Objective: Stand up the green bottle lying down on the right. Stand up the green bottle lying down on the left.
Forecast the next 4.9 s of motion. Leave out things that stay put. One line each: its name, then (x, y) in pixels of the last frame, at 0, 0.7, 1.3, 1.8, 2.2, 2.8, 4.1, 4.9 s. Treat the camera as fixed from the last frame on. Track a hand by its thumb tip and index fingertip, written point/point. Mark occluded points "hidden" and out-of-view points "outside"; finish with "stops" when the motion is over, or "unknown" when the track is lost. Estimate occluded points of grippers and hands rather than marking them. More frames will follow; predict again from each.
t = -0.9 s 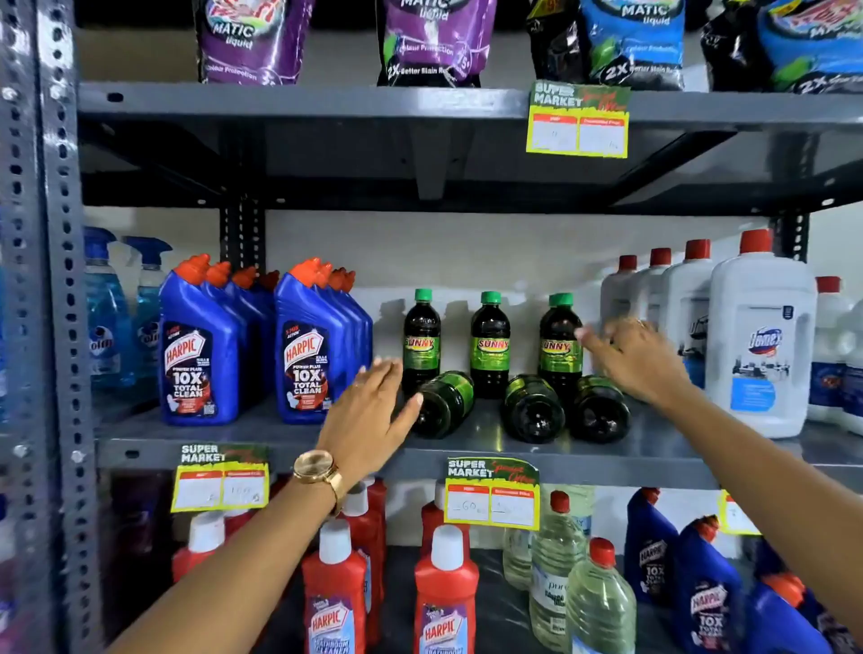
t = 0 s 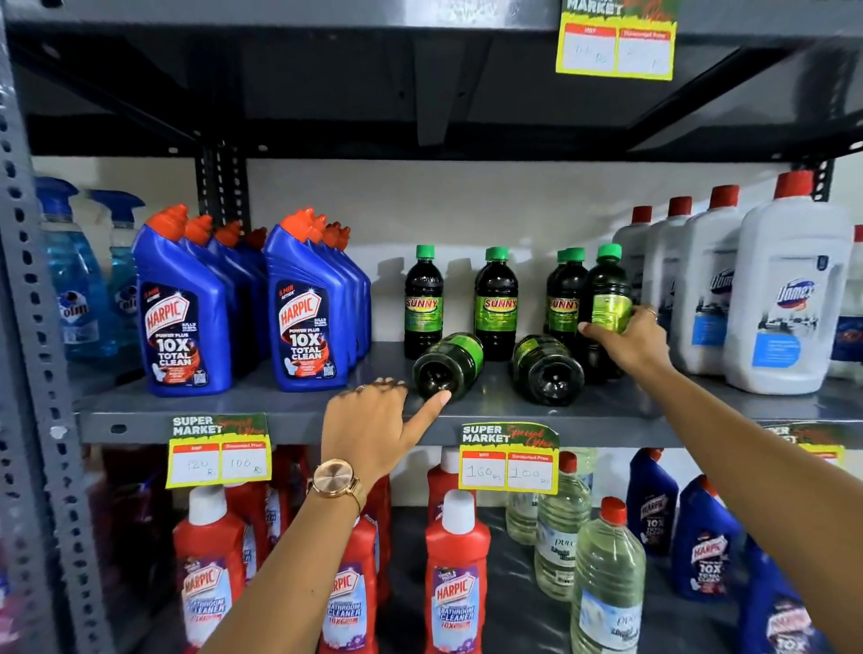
dark green Sunny bottle with green cap: (608, 313) (591, 313) (588, 313) stops
dark green Sunny bottle with green cap: (546, 369) (546, 369) (546, 369) (546, 369) (543, 372) (517, 313) (503, 311) (502, 311)
left hand: (446, 394)/(400, 420) (443, 391)/(404, 410) (445, 389)/(405, 418) (441, 389)/(402, 411) (445, 391)/(401, 418) (443, 392)/(402, 416) (432, 404)/(397, 401) (425, 405)/(379, 405)
right hand: (579, 325)/(617, 321) (571, 341)/(611, 329) (573, 349)/(585, 342) (575, 335)/(624, 330) (513, 341)/(550, 375) (490, 317)/(545, 306) (477, 341)/(517, 335) (422, 335)/(449, 368)

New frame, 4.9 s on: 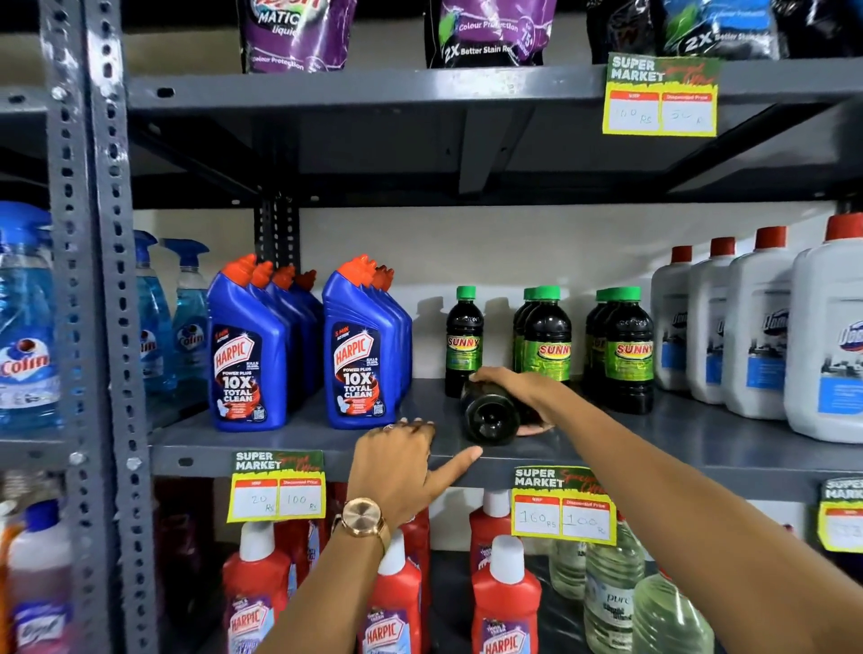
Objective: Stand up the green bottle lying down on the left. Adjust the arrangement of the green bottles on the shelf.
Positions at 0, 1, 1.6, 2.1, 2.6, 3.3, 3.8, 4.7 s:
dark green Sunny bottle with green cap: (489, 410) (474, 349) stops
left hand: (478, 447)/(428, 444) (475, 441)/(429, 443) (476, 442)/(429, 440) (477, 443)/(429, 436) (500, 394)/(443, 365) (491, 399)/(463, 384) (490, 400)/(450, 385) (578, 403)/(528, 381)
right hand: (469, 374)/(494, 408) (451, 376)/(487, 364) (444, 382)/(477, 370) (444, 387)/(483, 372) (533, 399)/(562, 391) (519, 397)/(567, 378) (518, 395)/(567, 379) (605, 395)/(629, 385)

